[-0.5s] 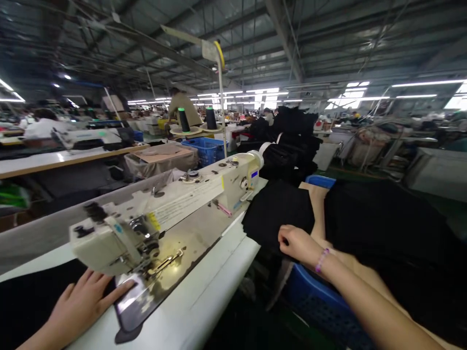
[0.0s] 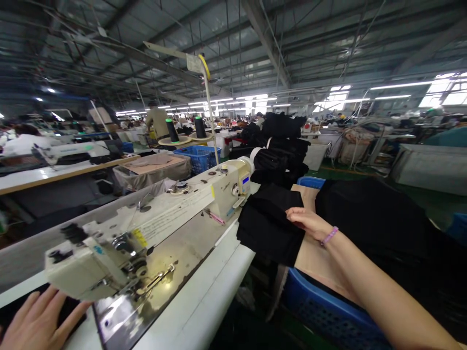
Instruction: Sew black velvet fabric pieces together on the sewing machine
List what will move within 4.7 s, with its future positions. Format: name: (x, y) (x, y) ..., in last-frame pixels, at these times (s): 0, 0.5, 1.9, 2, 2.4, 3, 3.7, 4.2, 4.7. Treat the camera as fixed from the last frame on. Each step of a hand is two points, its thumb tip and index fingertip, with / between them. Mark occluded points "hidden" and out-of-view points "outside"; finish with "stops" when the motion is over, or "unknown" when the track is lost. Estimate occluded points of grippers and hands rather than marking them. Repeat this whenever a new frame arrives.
black velvet fabric piece: (271, 217) (270, 231) outside outside outside outside outside outside outside
right hand: (282, 211)/(281, 210) (254, 226)/(259, 231) outside outside (172, 310)/(174, 310) (166, 307)/(173, 300) (176, 310)/(187, 291) (159, 313)/(166, 306) (162, 318)/(171, 305)

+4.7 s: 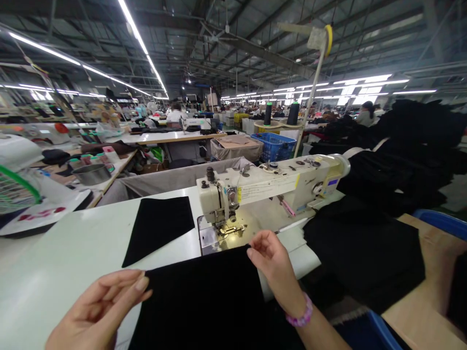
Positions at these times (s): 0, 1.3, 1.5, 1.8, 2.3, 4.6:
black velvet fabric piece: (201, 303) (195, 290) (196, 287) (189, 270) (185, 239) (164, 226)
left hand: (146, 282)/(132, 278) (212, 231)/(213, 230) (212, 238)/(212, 232) (216, 316)/(235, 298) (217, 265)/(225, 256) (281, 321)/(283, 272)
right hand: (249, 252)/(254, 248) (247, 305)/(234, 314) (247, 307)/(233, 314) (241, 293)/(230, 298) (231, 259)/(222, 258) (365, 278)/(347, 293)

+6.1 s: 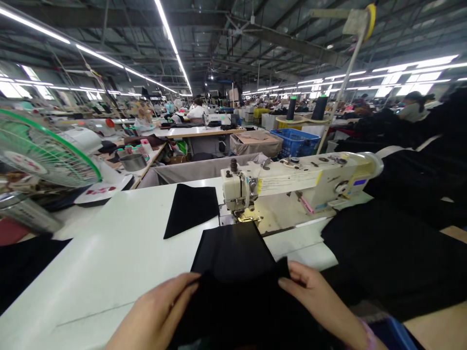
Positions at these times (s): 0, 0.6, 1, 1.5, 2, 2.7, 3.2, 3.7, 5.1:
black velvet fabric piece: (235, 289) (233, 258) (228, 264) (236, 262) (239, 267) (228, 264) (227, 264) (189, 277) (212, 255)
left hand: (195, 289)/(199, 284) (208, 233)/(210, 233) (198, 243)/(199, 242) (185, 242)/(188, 242) (187, 243)/(187, 246) (187, 243)/(174, 244) unknown
right hand: (278, 280)/(276, 285) (252, 231)/(257, 234) (256, 231)/(253, 226) (274, 237)/(273, 234) (281, 246)/(282, 238) (276, 240)/(276, 240) (274, 232)/(277, 237) (262, 303)/(257, 296) (263, 286)/(247, 283)

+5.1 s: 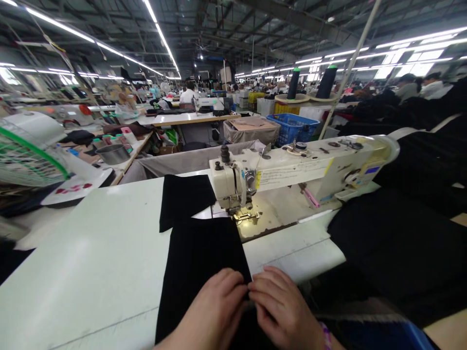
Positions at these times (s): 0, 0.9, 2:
black velvet fabric piece: (202, 264) (194, 212) (181, 237)
left hand: (238, 289)/(250, 284) (226, 237)/(234, 231) (214, 223)/(213, 208)
right hand: (264, 300)/(246, 298) (241, 233)/(232, 232) (222, 255)/(218, 240)

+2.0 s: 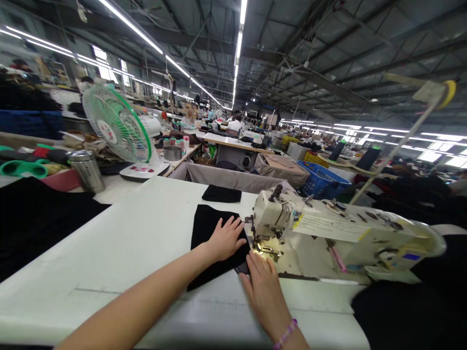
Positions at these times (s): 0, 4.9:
black velvet fabric piece: (212, 241) (214, 214)

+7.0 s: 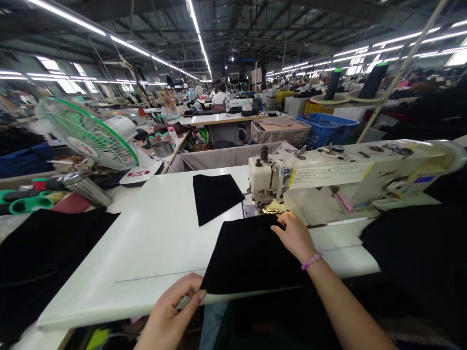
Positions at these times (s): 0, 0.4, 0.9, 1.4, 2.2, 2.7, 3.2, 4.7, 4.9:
black velvet fabric piece: (252, 255) (256, 259) (257, 269) (263, 263) (255, 250) (249, 245) (225, 261) (239, 232) (238, 225)
left hand: (206, 292)/(209, 300) (226, 231)/(219, 237) (224, 234)/(216, 233) (214, 231)/(215, 233) (210, 224)/(203, 225) unknown
right hand: (274, 226)/(277, 226) (271, 223)/(275, 224) (288, 242)/(287, 235) (306, 233)/(302, 229) (306, 227)/(305, 224) (304, 219)/(303, 222) (286, 315)/(281, 318) (287, 276)/(274, 275) (283, 264)/(270, 260)

